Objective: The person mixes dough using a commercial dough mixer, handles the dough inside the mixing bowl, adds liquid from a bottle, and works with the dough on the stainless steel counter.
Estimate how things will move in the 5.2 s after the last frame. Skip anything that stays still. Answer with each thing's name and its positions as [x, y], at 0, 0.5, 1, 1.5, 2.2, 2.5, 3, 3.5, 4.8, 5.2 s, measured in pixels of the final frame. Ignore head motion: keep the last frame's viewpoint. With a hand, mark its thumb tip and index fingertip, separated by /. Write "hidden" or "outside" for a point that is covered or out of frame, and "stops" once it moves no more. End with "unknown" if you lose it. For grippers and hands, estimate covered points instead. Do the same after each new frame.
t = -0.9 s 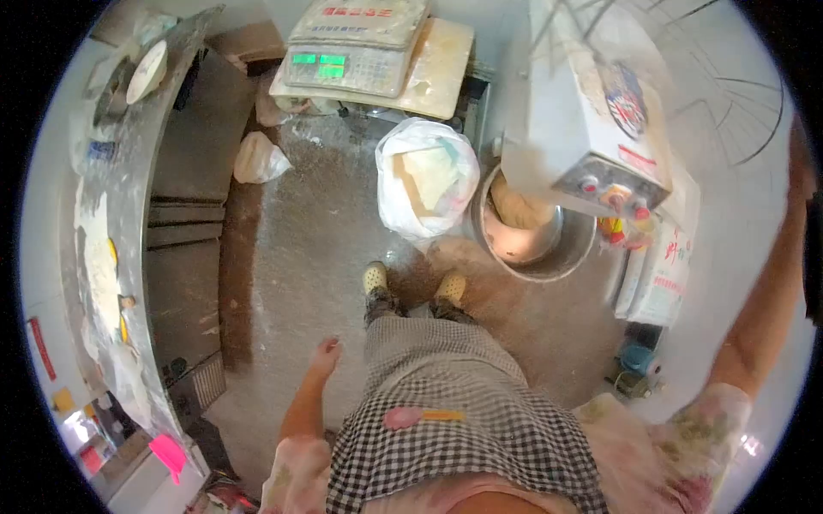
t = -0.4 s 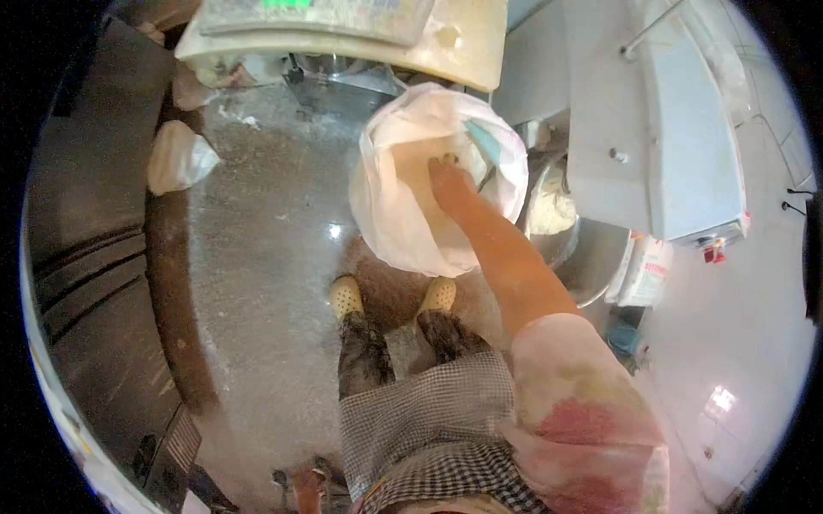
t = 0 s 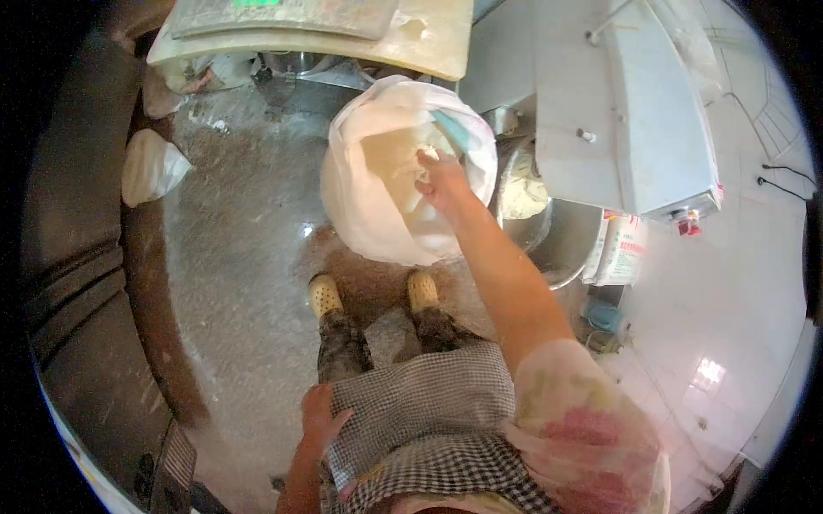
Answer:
large lump of pale dough: [522, 190] [522, 190] [522, 190] [522, 190] [530, 191] [518, 206] [515, 205] [523, 193] [515, 196] [520, 206]
left hand: [348, 414]/[329, 386] [490, 354]/[488, 351] [447, 336]/[439, 331] [433, 323]/[428, 318] [432, 328]/[427, 323] [420, 331]/[416, 326] [415, 335]/[412, 331] [421, 336]/[417, 331] [432, 348]/[428, 343] [441, 344]/[436, 339]
right hand: [420, 154]/[420, 148] [567, 222]/[560, 222] [572, 169]/[573, 162] [548, 194]/[548, 183] [500, 228]/[504, 216] [494, 175]/[496, 165] [490, 171]/[493, 156] [548, 190]/[546, 188] [532, 164]/[536, 153] [563, 200]/[567, 187]

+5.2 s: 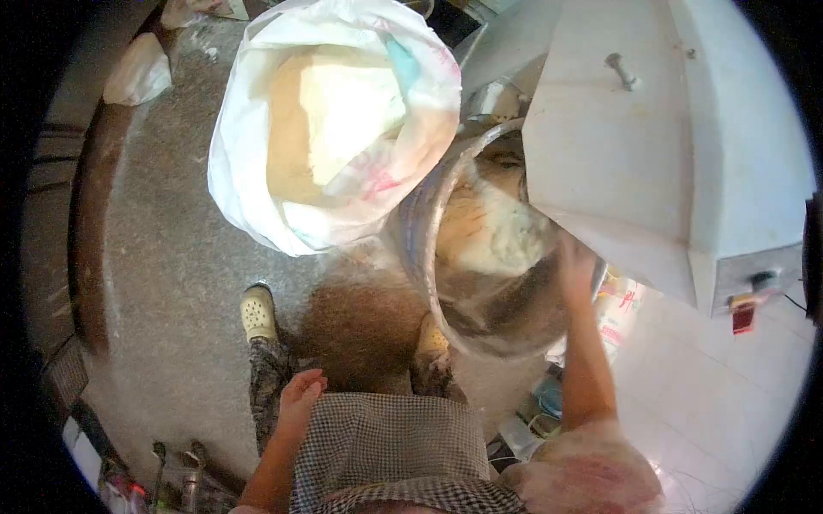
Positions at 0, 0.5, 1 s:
large lump of pale dough: [492, 233] [486, 258] [478, 273]
right hand: [557, 240]/[567, 225] [519, 277]/[513, 277] [448, 221]/[448, 204]

